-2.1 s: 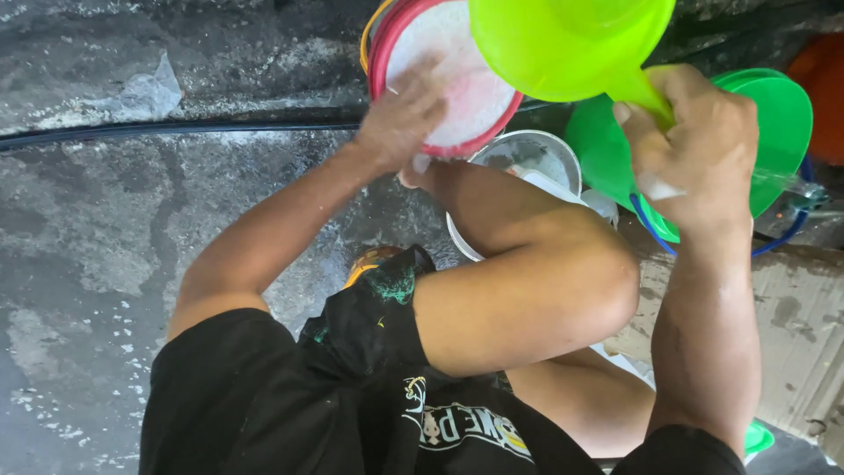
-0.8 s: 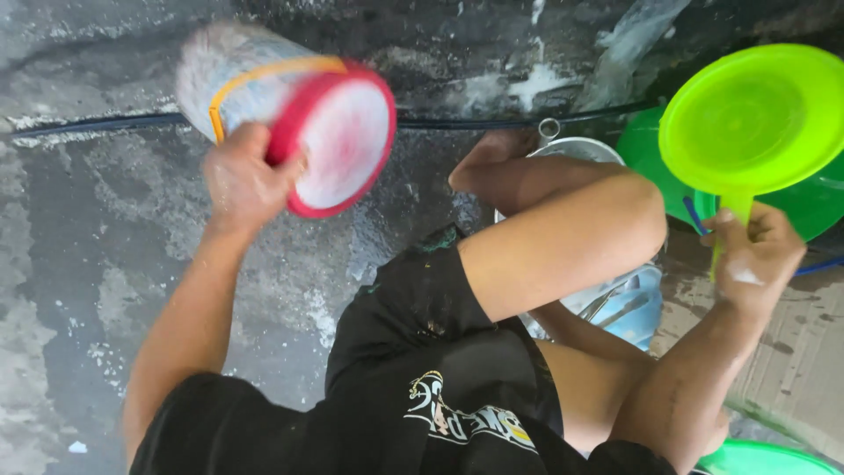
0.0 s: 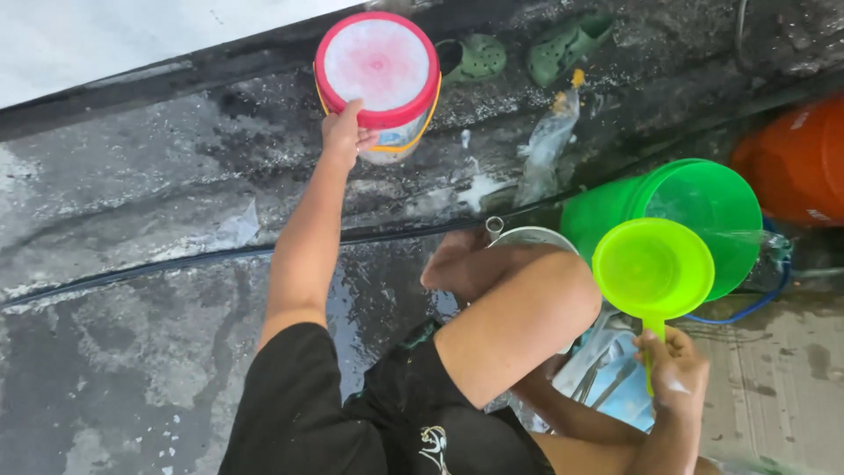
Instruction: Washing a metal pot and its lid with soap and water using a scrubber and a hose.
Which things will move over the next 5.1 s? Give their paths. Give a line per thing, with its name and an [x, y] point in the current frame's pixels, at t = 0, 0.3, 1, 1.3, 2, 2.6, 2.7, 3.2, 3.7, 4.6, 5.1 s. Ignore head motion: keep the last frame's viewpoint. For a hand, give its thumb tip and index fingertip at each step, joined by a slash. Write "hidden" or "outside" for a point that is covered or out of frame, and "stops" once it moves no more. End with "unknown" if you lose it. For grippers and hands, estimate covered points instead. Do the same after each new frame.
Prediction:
paint bucket with red lid and yellow handle: [378, 86] [407, 71] [414, 96] [405, 131] [384, 132] [430, 113] stops
lime green water dipper: [653, 270] [644, 266] [678, 270] [693, 280] [669, 268] [728, 286] [729, 295] [705, 274] [684, 261] [694, 244] [691, 242]
white square plastic container: [571, 300] [571, 300] [571, 300] [571, 300] [571, 300] [571, 300] [571, 300] [571, 300] [562, 297] [552, 162] [525, 177]
metal wok with tube handle: [531, 243] [531, 243] [531, 243] [531, 243] [531, 243] [531, 243] [531, 243] [531, 243] [531, 243] [531, 243] [542, 288]
left hand: [361, 100]/[358, 116] [378, 91]/[373, 96] [379, 113]/[383, 127] [361, 138]/[358, 151] [349, 133]/[354, 141] [363, 118]/[363, 123] [418, 127]/[409, 129] [534, 278]/[531, 274] [527, 297]/[524, 281] [531, 170]/[514, 171] [499, 241]/[493, 229]
right hand: [649, 332]/[649, 333] [641, 327]/[637, 330] [664, 333]/[663, 333] [676, 343]/[667, 343] [654, 327]/[652, 329] [713, 351]/[705, 355] [728, 347]/[728, 360] [684, 306]/[691, 298] [678, 296]/[688, 292] [675, 291]/[682, 290] [683, 287]/[676, 291]

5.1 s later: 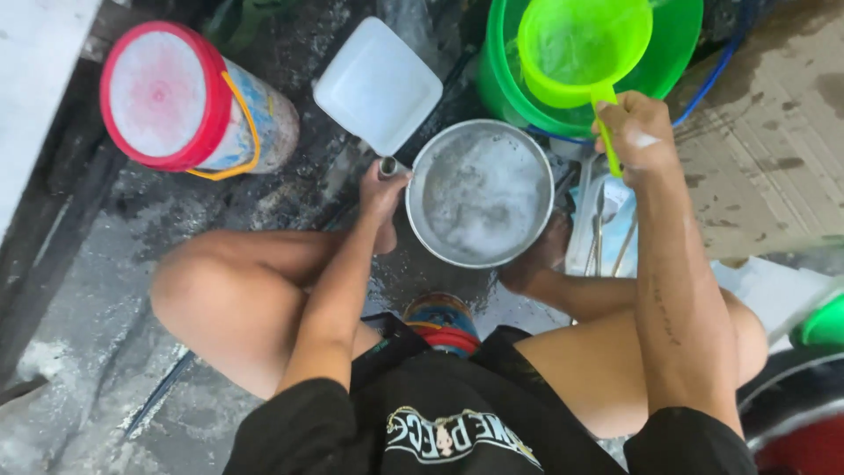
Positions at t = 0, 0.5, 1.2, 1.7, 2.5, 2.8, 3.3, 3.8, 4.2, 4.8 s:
lime green water dipper: [584, 47] [621, 117] [632, 199] [623, 208] [647, 216] [612, 215] [633, 223] [652, 225] [577, 210] [581, 210]
metal wok with tube handle: [480, 193] [484, 208] [482, 245] [478, 233] [480, 239] [508, 246] [510, 232] [494, 219] [484, 234] [500, 221]
left hand: [411, 175]/[400, 165] [465, 180]/[454, 171] [545, 187]/[539, 194] [533, 213]/[522, 194] [537, 202]/[518, 186] [542, 175]/[533, 172] [533, 192]/[512, 194] [491, 184]/[479, 183] [523, 181]/[516, 173] [511, 188]/[503, 178]
right hand: [602, 111]/[600, 118] [623, 212]/[630, 211] [645, 274]/[673, 296] [643, 285]/[683, 307] [667, 286]/[701, 301] [643, 282]/[680, 305] [665, 293]/[697, 302] [671, 284]/[710, 284] [614, 264]/[647, 268] [624, 264]/[651, 270]

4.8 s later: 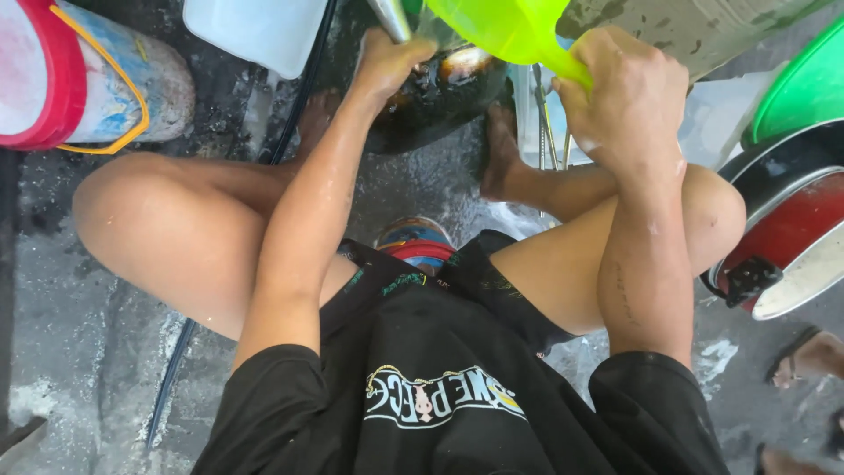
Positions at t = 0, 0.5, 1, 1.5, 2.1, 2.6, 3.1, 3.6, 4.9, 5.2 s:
lime green water dipper: [504, 29] outside outside outside [575, 0] [519, 24] [470, 43] [598, 13] outside outside
metal wok with tube handle: [435, 95] [381, 100] [356, 113] [390, 104] [410, 121] [408, 99] [429, 117] [378, 155] [330, 55] [319, 81]
left hand: [434, 48]/[425, 44] [378, 109]/[363, 87] [293, 110]/[284, 105] [373, 80]/[357, 77] [441, 81]/[435, 59] [370, 69]/[357, 58] [396, 88]/[382, 81] [434, 72]/[444, 60] [468, 104]/[476, 99] [501, 156]/[498, 143]
right hand: [563, 80]/[591, 74] outside outside [527, 13]/[529, 25] [605, 10]/[595, 19] [588, 25]/[608, 24] [542, 52]/[568, 45] [588, 15]/outside outside outside

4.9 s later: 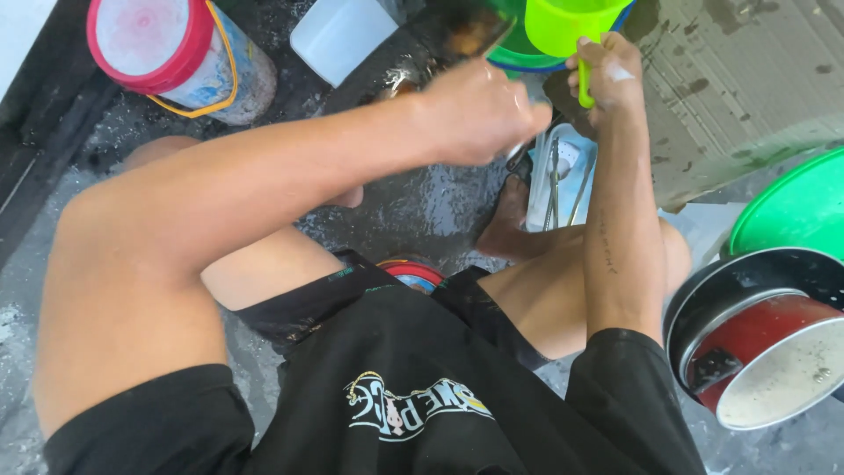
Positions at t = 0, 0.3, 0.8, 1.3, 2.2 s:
lime green water dipper: [574, 24] [564, 35] [538, 39] [519, 7] outside
metal wok with tube handle: [415, 63] [390, 100] [350, 98] [376, 94] [97, 22]
left hand: [506, 128]/[513, 125] [519, 199]/[518, 190] [495, 174]/[490, 162] outside outside
right hand: [584, 42]/[590, 52] [577, 39]/[586, 47] [552, 48]/[562, 52] [553, 54]/[552, 57] [773, 219]/[778, 192]

